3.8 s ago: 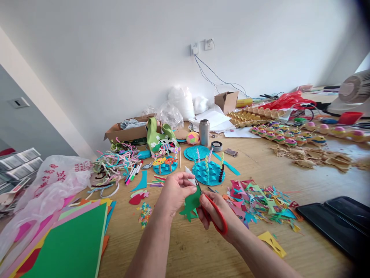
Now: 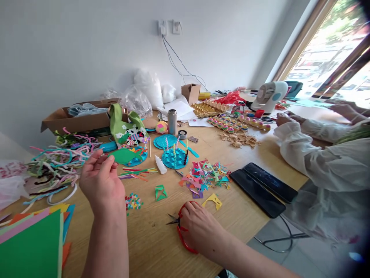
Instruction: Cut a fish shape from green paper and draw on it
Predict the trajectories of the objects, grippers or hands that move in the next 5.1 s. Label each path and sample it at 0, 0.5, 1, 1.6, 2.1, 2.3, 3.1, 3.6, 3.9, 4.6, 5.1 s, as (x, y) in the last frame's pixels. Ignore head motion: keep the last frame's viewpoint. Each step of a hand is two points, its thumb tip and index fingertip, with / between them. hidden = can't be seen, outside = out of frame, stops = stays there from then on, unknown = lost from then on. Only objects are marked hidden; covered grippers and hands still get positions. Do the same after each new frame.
green paper fish: (123, 156) (123, 155) (115, 155) (122, 154) (122, 154) (119, 155) (114, 154) (121, 156) (141, 183) (134, 206) (135, 203)
slim translucent pen: (180, 175) (180, 175) (180, 175) (180, 175) (180, 175) (178, 176) (181, 183) stops
left hand: (116, 157)/(103, 153) (113, 158)/(99, 153) (102, 160)/(87, 155) (110, 156)/(95, 150) (110, 156)/(94, 150) (104, 157)/(88, 152) (97, 158)/(83, 153) (104, 159)/(92, 153) (130, 183)/(121, 178) (129, 207)/(121, 195) (127, 206)/(120, 196)
right hand: (182, 227)/(185, 221) (208, 217)/(207, 208) (212, 215)/(211, 200) (185, 208)/(181, 192) (184, 178)/(185, 179) (178, 174)/(180, 179) (175, 175)/(177, 180) (197, 184)/(190, 182) (169, 186)/(166, 176) (135, 204)/(139, 193) (178, 220)/(176, 207)

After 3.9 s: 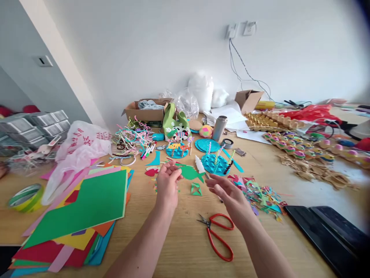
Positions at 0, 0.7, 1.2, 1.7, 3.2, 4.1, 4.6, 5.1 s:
green paper fish: (190, 172) (176, 188) (176, 187) (174, 187) (175, 188) (164, 181) (169, 184) (162, 180)
red-handled scissors: (217, 233) (217, 233) (217, 233) (215, 234) (214, 225) stops
slim translucent pen: (214, 187) (214, 187) (214, 187) (214, 187) (211, 185) (206, 198) (221, 193) (217, 228)
green paper offcut: (196, 189) (196, 189) (196, 189) (196, 189) (196, 189) (207, 190) (218, 187) (217, 187)
left hand: (183, 169)/(175, 163) (173, 187)/(167, 177) (170, 186)/(165, 177) (169, 186)/(164, 177) (170, 186)/(165, 178) (160, 181)/(153, 175) (164, 184)/(158, 178) (159, 181)/(152, 175)
right hand: (213, 185)/(208, 176) (179, 187)/(181, 181) (211, 218)/(210, 207) (216, 235)/(212, 226) (214, 186)/(210, 182) (212, 197)/(205, 196) (225, 197)/(224, 199) (218, 233)/(218, 228)

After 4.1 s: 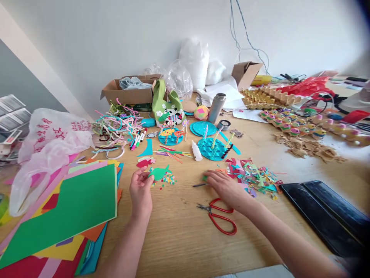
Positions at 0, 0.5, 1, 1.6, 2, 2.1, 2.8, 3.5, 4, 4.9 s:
green paper fish: (159, 174) (165, 176) (156, 174) (156, 177) (184, 200) (183, 201) (185, 202) (183, 202) stops
red-handled scissors: (219, 215) (219, 215) (219, 215) (213, 198) (212, 192) stops
slim translucent pen: (205, 185) (220, 180) (217, 216) (215, 198) (233, 174) (232, 175) (199, 200) stops
green paper offcut: (206, 178) (218, 174) stops
left hand: (154, 175)/(146, 168) (159, 177)/(151, 171) (152, 175)/(144, 169) (150, 180)/(143, 172) (178, 204)/(175, 193) (177, 205)/(176, 194) (187, 222)/(186, 208) (189, 225)/(185, 208) stops
right hand: (211, 184)/(204, 183) (226, 184)/(224, 186) (219, 220)/(218, 215) (219, 199)/(219, 200) (229, 182)/(228, 165) (229, 184)/(223, 171) (195, 196)/(193, 197) (188, 195)/(192, 198) stops

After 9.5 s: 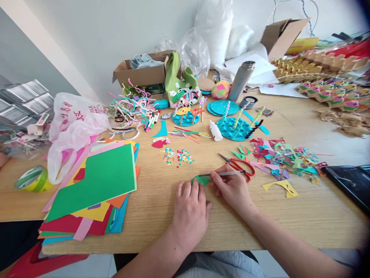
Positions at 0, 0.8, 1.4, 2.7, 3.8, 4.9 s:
left hand: (210, 202)/(203, 186) (210, 202)/(203, 186) (209, 203)/(203, 187) (209, 203)/(203, 187) (209, 203)/(203, 187) (195, 192)/(199, 186)
right hand: (209, 173)/(214, 177) (210, 171)/(215, 176) (212, 170)/(217, 176) (213, 170)/(218, 176) (214, 170)/(220, 176) (215, 172)/(213, 167)

